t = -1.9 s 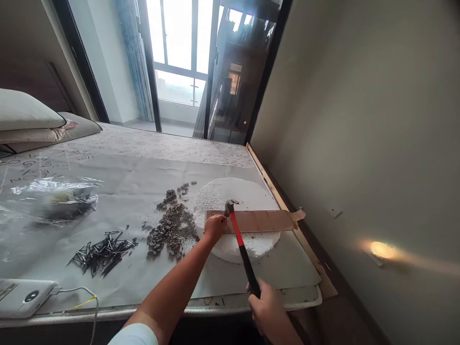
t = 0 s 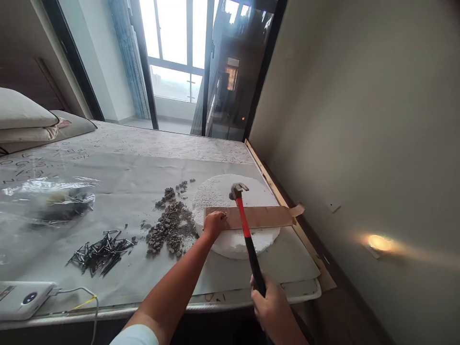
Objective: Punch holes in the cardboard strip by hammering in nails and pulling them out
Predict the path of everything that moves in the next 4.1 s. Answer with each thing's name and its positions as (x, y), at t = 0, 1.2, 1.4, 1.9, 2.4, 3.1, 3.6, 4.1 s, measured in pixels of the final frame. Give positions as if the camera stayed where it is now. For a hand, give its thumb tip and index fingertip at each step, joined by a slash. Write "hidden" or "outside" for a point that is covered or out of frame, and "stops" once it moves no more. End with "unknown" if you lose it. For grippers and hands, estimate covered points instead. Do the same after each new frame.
claw hammer with red and black handle: (249, 239) (250, 237) (251, 238) (251, 237) (249, 241) (212, 259) (216, 263) (217, 267)
left hand: (226, 218)/(226, 221) (225, 220)/(226, 221) (217, 215)/(220, 217) (211, 210)/(211, 215) (208, 208)/(209, 214) (172, 224)/(174, 229) (200, 242)/(204, 241) (208, 242)/(215, 238)
right hand: (250, 293)/(247, 291) (253, 291)/(251, 291) (253, 292)/(251, 293) (249, 294)/(248, 292) (249, 296)/(247, 294) (240, 292)/(236, 285) (239, 280)/(235, 273) (225, 222)/(227, 222)

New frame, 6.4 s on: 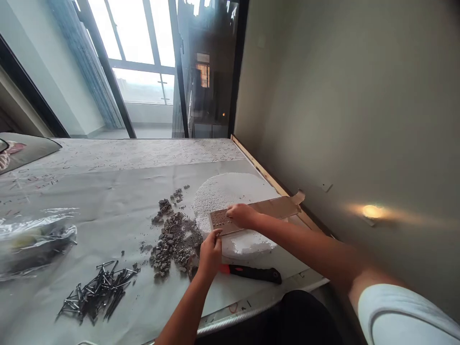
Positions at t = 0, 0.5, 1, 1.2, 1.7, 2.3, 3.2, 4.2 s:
left hand: (222, 236)/(225, 231) (221, 238)/(227, 232) (220, 239)/(227, 233) (221, 239)/(228, 233) (221, 235)/(224, 230) (219, 236)/(217, 231) (218, 238)/(217, 231) (218, 243)/(216, 235)

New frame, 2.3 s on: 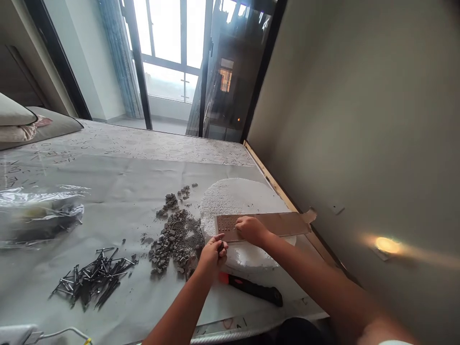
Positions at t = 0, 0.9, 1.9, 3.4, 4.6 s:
right hand: (242, 229)/(241, 233) (235, 227)/(237, 229) (234, 234)/(234, 237) (233, 232)/(233, 232) (224, 227)/(226, 223)

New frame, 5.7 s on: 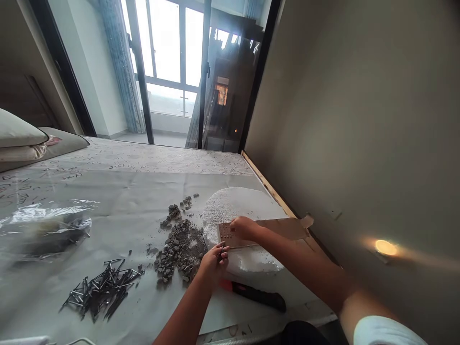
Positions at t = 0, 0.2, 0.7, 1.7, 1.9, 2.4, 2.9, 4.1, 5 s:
right hand: (234, 233)/(233, 235) (234, 238)/(233, 239) (233, 238)/(232, 237) (232, 239)/(232, 240) (231, 243)/(231, 243) (230, 233)/(231, 234) (229, 239)/(231, 240) (228, 245)/(228, 245) (228, 236)/(226, 234)

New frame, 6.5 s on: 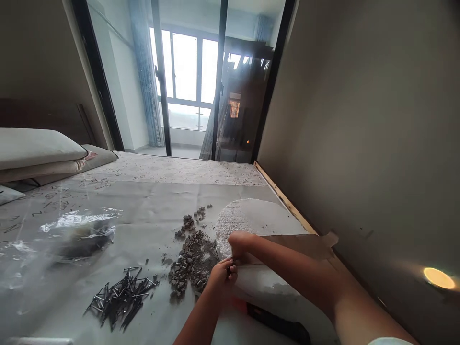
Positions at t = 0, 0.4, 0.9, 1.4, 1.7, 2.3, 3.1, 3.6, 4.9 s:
small bunch of dark nails: (230, 270) (231, 273) (232, 274) (235, 272) (234, 273) (234, 272) (234, 273) (234, 272) (213, 309)
left hand: (236, 262)/(234, 258) (237, 264)/(235, 259) (239, 263)/(236, 260) (240, 265)/(238, 258) (240, 265)/(238, 259) (240, 264)/(237, 259) (239, 265)/(238, 259) (239, 265)/(238, 258) (221, 287)/(224, 281)

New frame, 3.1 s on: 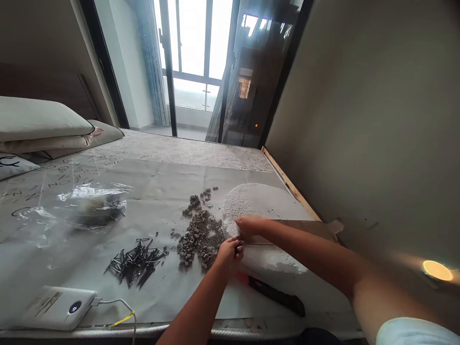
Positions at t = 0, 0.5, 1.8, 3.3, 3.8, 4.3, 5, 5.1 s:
small bunch of dark nails: (236, 249) (236, 249) (217, 278) (204, 293) (204, 293) (204, 293) (200, 279) (199, 277)
left hand: (242, 243)/(241, 238) (242, 242)/(241, 237) (225, 261)/(227, 256) unknown
right hand: (241, 235)/(240, 231) (242, 235)/(242, 230) (252, 278)/(244, 270) outside outside (249, 332)/(241, 320) (266, 305)/(261, 297) (265, 305)/(260, 297)

